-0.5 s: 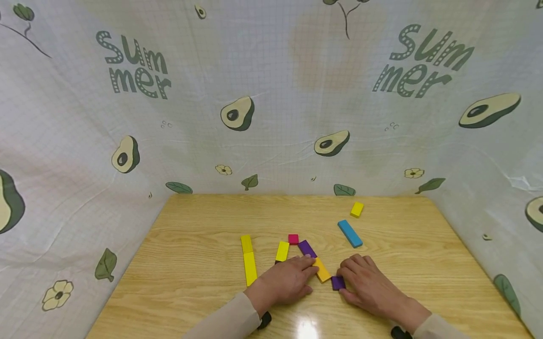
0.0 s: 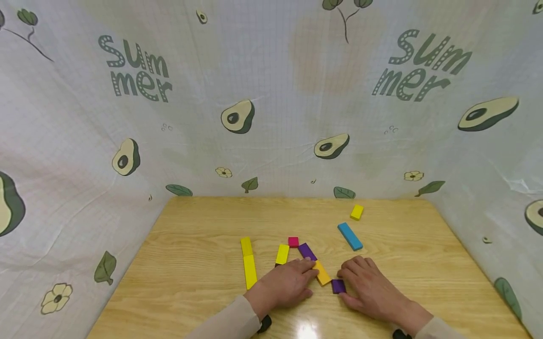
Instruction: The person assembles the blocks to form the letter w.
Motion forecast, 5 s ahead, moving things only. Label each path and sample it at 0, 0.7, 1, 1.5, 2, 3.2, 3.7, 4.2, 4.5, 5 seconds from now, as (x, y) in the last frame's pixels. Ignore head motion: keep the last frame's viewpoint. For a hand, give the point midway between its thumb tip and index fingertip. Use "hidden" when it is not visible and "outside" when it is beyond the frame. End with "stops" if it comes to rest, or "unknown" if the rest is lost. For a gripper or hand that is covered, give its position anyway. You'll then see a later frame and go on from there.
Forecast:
long blue block: (350, 236) (350, 236) (349, 237) (348, 248) (351, 254) (354, 263) (351, 265) stops
right hand: (341, 290) (360, 251) (361, 254) (356, 263) (358, 263) (357, 265) (355, 267) stops

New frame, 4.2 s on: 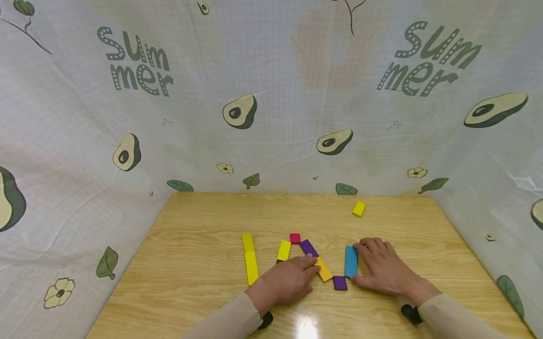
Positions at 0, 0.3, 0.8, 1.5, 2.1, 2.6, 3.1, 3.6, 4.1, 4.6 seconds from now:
short yellow block: (359, 208) (359, 208) (359, 208) (359, 208) (359, 208) (359, 208) (359, 208) (358, 209) (354, 220) (352, 229)
right hand: (355, 265) (355, 265) (355, 265) (354, 264) (366, 232) (367, 218) (364, 212) (364, 213) (360, 222) (358, 231)

